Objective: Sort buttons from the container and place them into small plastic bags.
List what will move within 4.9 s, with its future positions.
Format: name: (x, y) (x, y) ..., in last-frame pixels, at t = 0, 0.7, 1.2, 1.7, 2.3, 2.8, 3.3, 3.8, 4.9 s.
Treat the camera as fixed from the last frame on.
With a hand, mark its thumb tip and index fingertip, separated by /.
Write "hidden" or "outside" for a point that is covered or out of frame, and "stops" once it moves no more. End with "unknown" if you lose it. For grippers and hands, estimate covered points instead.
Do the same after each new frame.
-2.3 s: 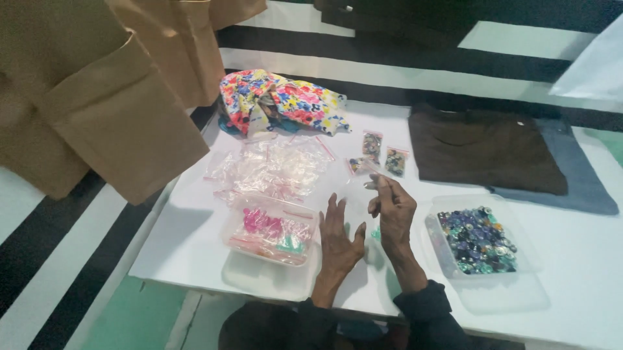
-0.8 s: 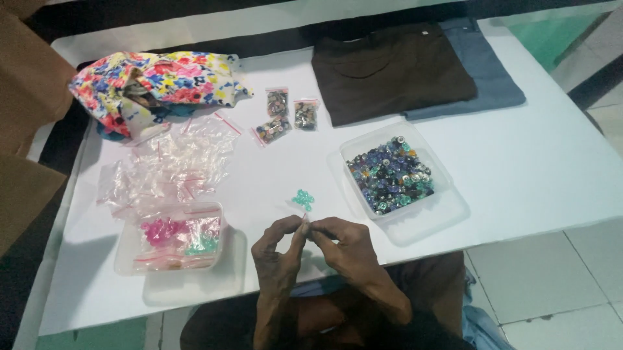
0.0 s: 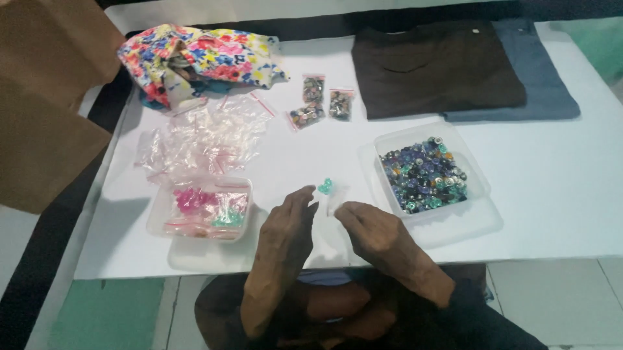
small clear zip bag: (331, 201) (333, 217) (325, 242) (292, 223) (297, 211) (298, 205) (287, 199) stops
bunch of teal buttons: (325, 187) (325, 187) (325, 187) (325, 187) (325, 187) (295, 194) (312, 184) stops
left hand: (312, 208)/(315, 192) (317, 246)/(329, 231) (319, 252)/(312, 250) (279, 225)/(283, 223) (286, 212)/(291, 197) (292, 204)/(292, 182) (276, 197)/(273, 177) (281, 201)/(279, 179) (279, 194)/(276, 173)
right hand: (347, 215)/(338, 215) (345, 240)/(332, 234) (344, 251)/(332, 247) (338, 211)/(339, 191) (331, 188)/(333, 184) (304, 194)/(295, 184) (328, 181)/(314, 168) (325, 179)/(318, 174) (324, 189)/(320, 183)

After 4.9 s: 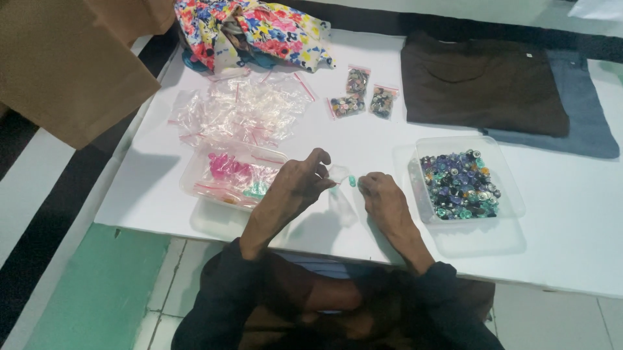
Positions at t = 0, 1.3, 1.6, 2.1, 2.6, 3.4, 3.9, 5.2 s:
small clear zip bag: (340, 190) (337, 191) (336, 189) (331, 190) (334, 191) (336, 205) (301, 191) (274, 184)
bunch of teal buttons: (351, 182) (333, 193) (333, 191) (328, 191) (330, 195) (332, 216) (295, 209) hidden
left hand: (329, 185)/(330, 164) (327, 185)/(326, 163) (331, 183)/(328, 163) (326, 183)/(321, 164) (330, 186)/(326, 166) (344, 200)/(341, 191) (298, 168)/(299, 166) (278, 172)/(279, 171)
right hand: (363, 188)/(359, 182) (360, 171)/(358, 163) (335, 171)/(334, 158) (349, 206)/(345, 200) (339, 189)/(337, 177) (354, 195)/(349, 175) (313, 222)/(321, 170) (259, 222)/(263, 204)

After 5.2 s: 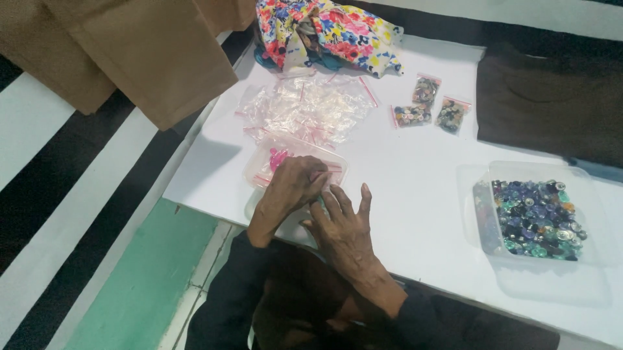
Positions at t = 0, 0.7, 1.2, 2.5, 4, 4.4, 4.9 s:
small clear zip bag: (323, 185) (327, 179) (310, 178) stops
left hand: (329, 174)/(329, 173) (328, 173)/(331, 171) (343, 166)/(341, 155) (527, 198)/(527, 202) (527, 182)/(547, 174) (535, 185)/(536, 180) (501, 185)/(505, 186)
right hand: (305, 220)/(311, 203) (309, 213)/(318, 205) (343, 232)/(361, 211) (549, 217)/(544, 213) (565, 173)/(557, 166) (567, 174)/(559, 168) (560, 175)/(553, 173)

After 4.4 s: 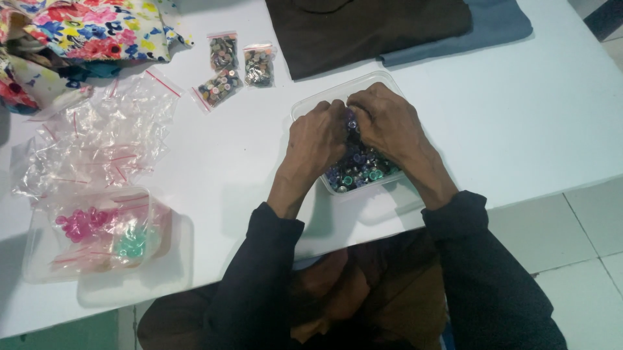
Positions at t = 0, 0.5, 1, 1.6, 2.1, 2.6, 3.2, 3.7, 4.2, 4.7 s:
bunch of teal buttons: hidden hidden hidden hidden hidden (339, 120) (230, 198) (245, 195) (246, 192) (258, 178)
left hand: (338, 128)/(340, 122) (325, 136)/(329, 135) (330, 119)/(339, 111) (330, 131)/(329, 135) (337, 126)/(346, 119) (331, 128)/(336, 121) (221, 204)/(215, 199) (227, 204)/(224, 197) (235, 203)/(228, 190) (319, 171)/(323, 156)
right hand: (354, 106)/(349, 102) (349, 110)/(348, 109) (353, 109)/(349, 108) (351, 111)/(347, 108) (351, 106)/(346, 101) (340, 123)/(331, 116) (235, 203)/(228, 199) (239, 207)/(239, 184) (237, 202)/(237, 182) (361, 140)/(351, 142)

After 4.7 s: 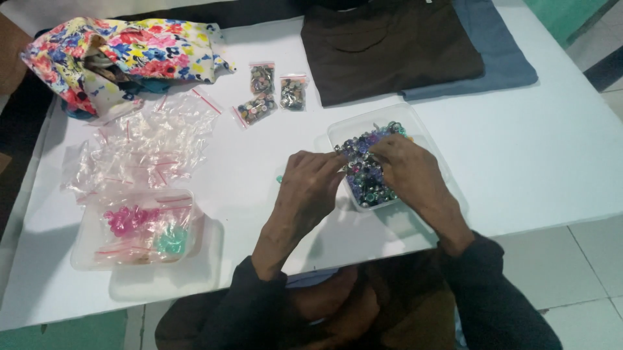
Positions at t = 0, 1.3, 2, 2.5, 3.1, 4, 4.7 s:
left hand: (343, 175)/(348, 162) (350, 143)/(365, 128) (355, 148)/(365, 139) (350, 143)/(360, 139) (353, 144)/(363, 137) (360, 140)/(366, 137) (270, 207)/(271, 203)
right hand: (380, 152)/(371, 153) (387, 139)/(380, 135) (379, 145)/(372, 142) (393, 132)/(389, 136) (377, 141)/(375, 133) (370, 138)/(370, 130) (284, 203)/(283, 201)

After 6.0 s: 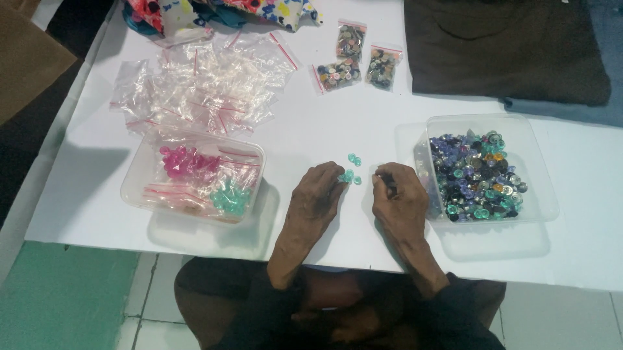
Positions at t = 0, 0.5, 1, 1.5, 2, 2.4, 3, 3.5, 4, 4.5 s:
left hand: (343, 184)/(346, 175) (344, 180)/(346, 169) (349, 166)/(350, 154) (348, 169)/(357, 154) (346, 170)/(351, 157) (357, 172)/(361, 154) (460, 166)/(475, 164) (485, 161)/(498, 149) (371, 177)/(373, 174) (349, 190)/(349, 173)
right hand: (378, 177)/(379, 171) (370, 179)/(382, 161) (370, 168)/(383, 154) (355, 166)/(351, 143) (358, 167)/(357, 151) (369, 173)/(370, 149) (484, 169)/(477, 163) (493, 158)/(499, 135) (374, 182)/(376, 162) (370, 185)/(376, 169)

